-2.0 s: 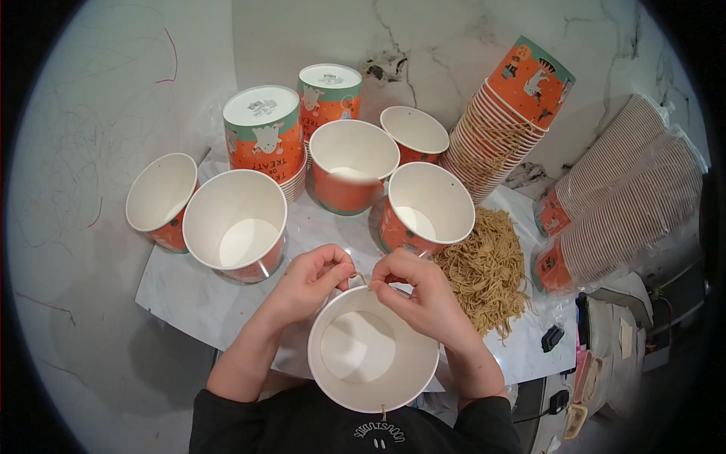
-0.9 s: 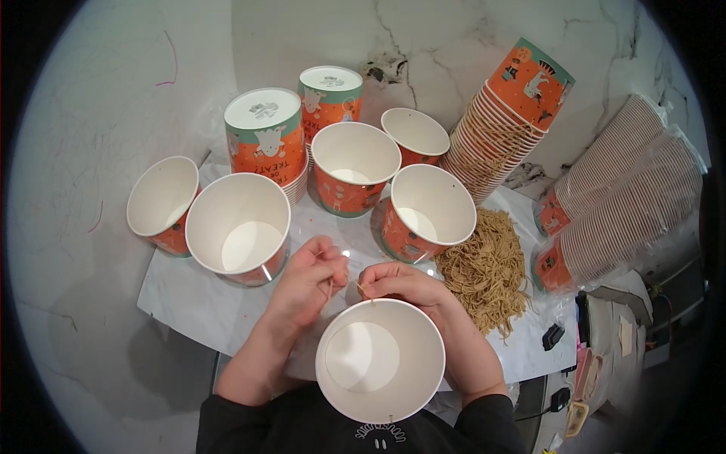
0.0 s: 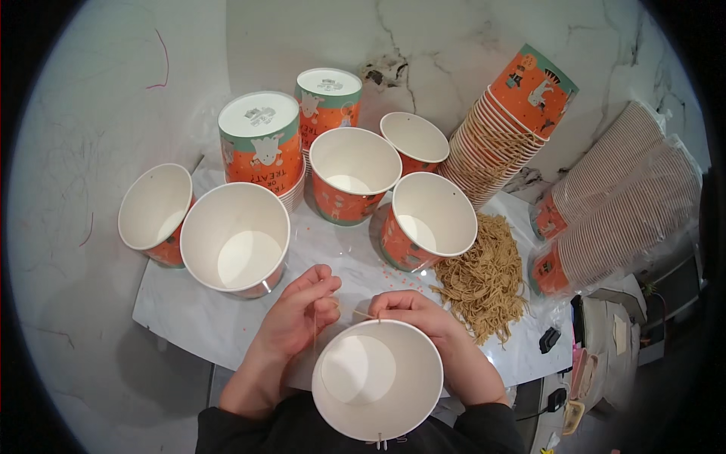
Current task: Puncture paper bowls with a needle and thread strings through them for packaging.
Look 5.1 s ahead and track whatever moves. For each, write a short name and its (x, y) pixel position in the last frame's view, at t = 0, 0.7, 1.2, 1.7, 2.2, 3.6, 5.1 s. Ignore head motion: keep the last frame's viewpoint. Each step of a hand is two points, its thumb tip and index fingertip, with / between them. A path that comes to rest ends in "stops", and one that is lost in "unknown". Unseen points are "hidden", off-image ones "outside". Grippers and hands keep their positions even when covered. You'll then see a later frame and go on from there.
orange printed paper bowl: (378, 380) (386, 399) (388, 300) (347, 250) (344, 245) (360, 242) (360, 242)
orange printed paper bowl: (429, 220) (429, 220) (429, 220) (429, 220) (440, 273) (446, 322) (446, 327)
piece of tan twine: (349, 310) (370, 341) (327, 350) (321, 309) hidden hidden hidden
left hand: (325, 281)/(321, 272) (341, 380)/(360, 346) (311, 317)/(331, 299) (302, 320)/(309, 310) (342, 321)/(353, 297) (424, 307)/(433, 289) (376, 310)/(384, 308)
right hand: (380, 311)/(373, 321) (411, 329)/(390, 337) (427, 332)/(432, 321) (364, 287)/(365, 267) (421, 316)/(421, 305) (482, 264)/(479, 253) (574, 250)/(569, 239)

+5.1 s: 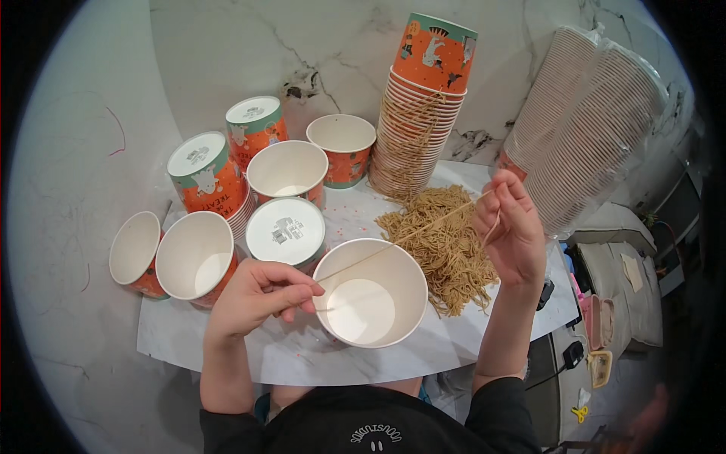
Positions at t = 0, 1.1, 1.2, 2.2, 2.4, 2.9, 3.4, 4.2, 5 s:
orange printed paper bowl: (370, 293) (370, 293) (370, 293) (354, 318) (340, 323) (340, 313) (332, 314) (331, 313) (345, 311)
piece of tan twine: (403, 239) (369, 273) (367, 272) (378, 266) (353, 295) (349, 294) (343, 292) (345, 295) (363, 274)
left hand: (307, 291)/(317, 289) (358, 270)/(354, 284) (362, 263)/(356, 275) (346, 277)/(356, 267) (322, 289)/(331, 275) (326, 293)/(323, 274) (330, 302)/(328, 288) (334, 306)/(335, 288) (335, 285)/(334, 276)
right hand: (503, 187)/(494, 178) (375, 283)/(366, 265) (368, 278)/(359, 257) (392, 271)/(388, 264) (367, 303)/(362, 294) (364, 300)/(359, 289) (361, 297)/(357, 287) (362, 302)/(358, 290) (381, 273)/(373, 265)

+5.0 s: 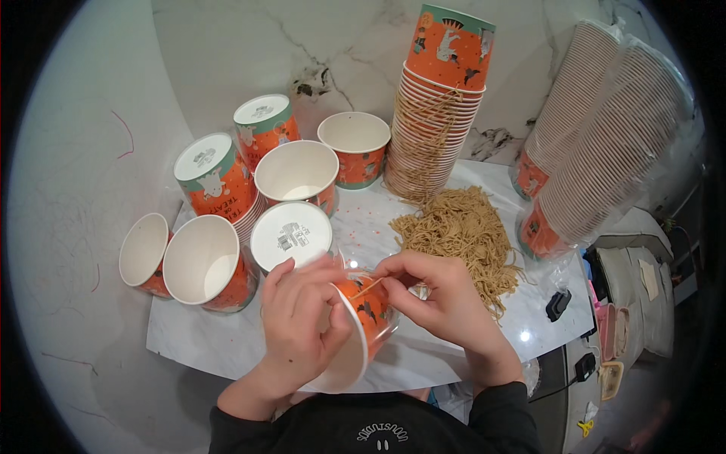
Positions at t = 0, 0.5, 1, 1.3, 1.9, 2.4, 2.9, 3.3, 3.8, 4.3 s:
orange printed paper bowl: (344, 329) (386, 359) (383, 367) (383, 366) (377, 338) stops
piece of tan twine: (366, 288) (357, 297) (340, 280) (360, 272) (361, 274) (364, 273) (365, 266) (367, 274) stops
left hand: (337, 298)/(336, 290) (356, 277)/(356, 287) (325, 261)/(347, 255) (332, 273)/(349, 261) (354, 261)/(368, 238) (354, 276)/(368, 253) (354, 270)/(359, 233) (361, 283)/(370, 253) (363, 280)/(366, 259) (362, 276)/(364, 270)
right hand: (386, 287)/(378, 278) (373, 305)/(370, 294) (364, 318)/(357, 310) (368, 294)/(367, 292) (365, 282)/(366, 277) (370, 268)/(367, 265) (372, 272)/(367, 267) (370, 277)/(369, 273) (370, 284)/(374, 275) (372, 282)/(373, 275)

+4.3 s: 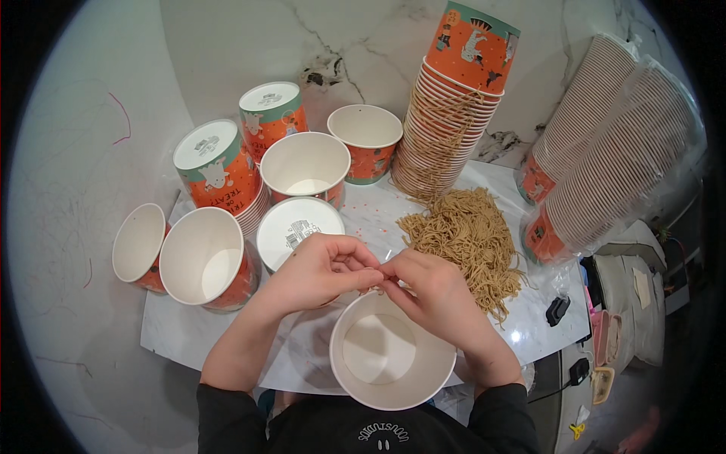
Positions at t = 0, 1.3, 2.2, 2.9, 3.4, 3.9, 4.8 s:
orange printed paper bowl: (392, 348) (391, 352) (395, 342) (393, 333) (388, 332) stops
piece of tan twine: (379, 276) (374, 294) (379, 278) (384, 263) (382, 262) (379, 266) (379, 268)
left hand: (375, 278)/(377, 272) (369, 301)/(368, 292) (370, 280)/(371, 275) (376, 265)/(376, 259) (374, 261)/(375, 256) (376, 264)/(371, 258) (372, 278)/(368, 268)
right hand: (385, 286)/(386, 278) (389, 314)/(387, 304) (392, 280)/(394, 273) (395, 265)/(398, 257) (392, 260)/(398, 251) (389, 269)/(392, 261) (386, 266)/(386, 266)

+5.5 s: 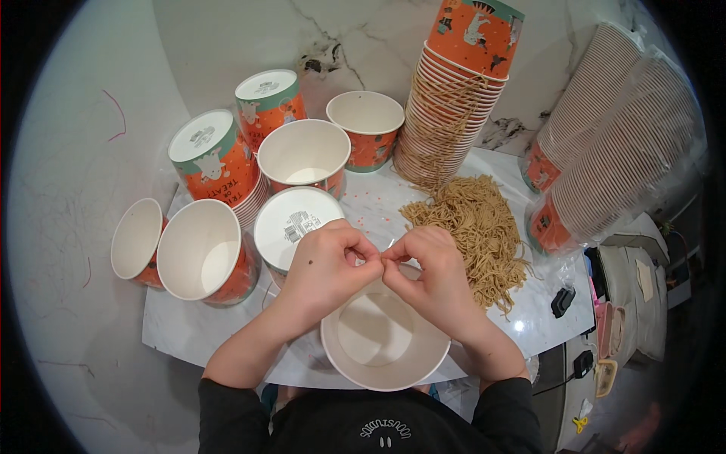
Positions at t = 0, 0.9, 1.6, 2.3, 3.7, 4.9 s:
left hand: (377, 265)/(370, 260) (371, 256)/(367, 258) (371, 258)/(366, 260) (370, 259)/(366, 260) (370, 251)/(366, 252) (366, 244)/(362, 250)
right hand: (388, 265)/(397, 261) (388, 265)/(389, 255) (387, 265)/(390, 259) (388, 264)/(390, 260) (386, 266)/(388, 261) (378, 272)/(381, 261)

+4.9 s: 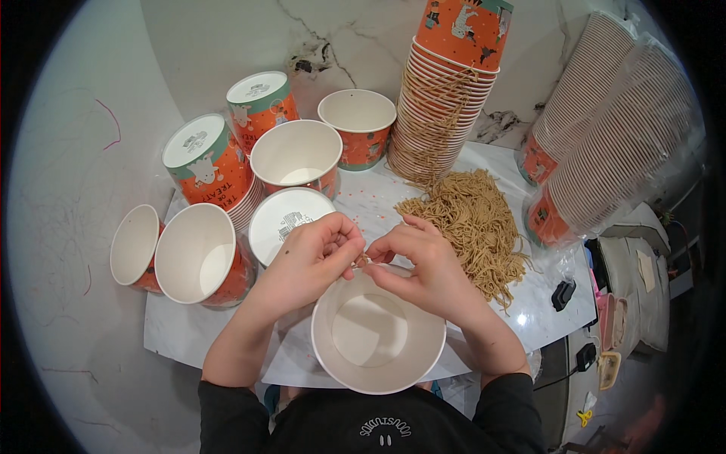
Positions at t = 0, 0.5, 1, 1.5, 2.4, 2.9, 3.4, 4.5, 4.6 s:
orange printed paper bowl: (378, 329) (378, 332) (379, 334) (378, 334) (378, 334) (374, 332) (374, 332) (371, 346) (371, 350)
left hand: (359, 243)/(356, 249) (365, 260)/(361, 252) (357, 262)/(358, 257) (354, 257)/(351, 259) (356, 247)/(349, 249) (359, 244)/(362, 250) (351, 249)/(358, 228) (331, 234)/(331, 231) (335, 235)/(333, 232)
right hand: (372, 271)/(375, 260) (376, 267)/(378, 260) (376, 269)/(378, 262) (376, 270)/(381, 264) (381, 268)/(384, 264) (365, 255)/(368, 252) (365, 259)/(367, 258) (369, 278)/(363, 278) (369, 280)/(364, 281)

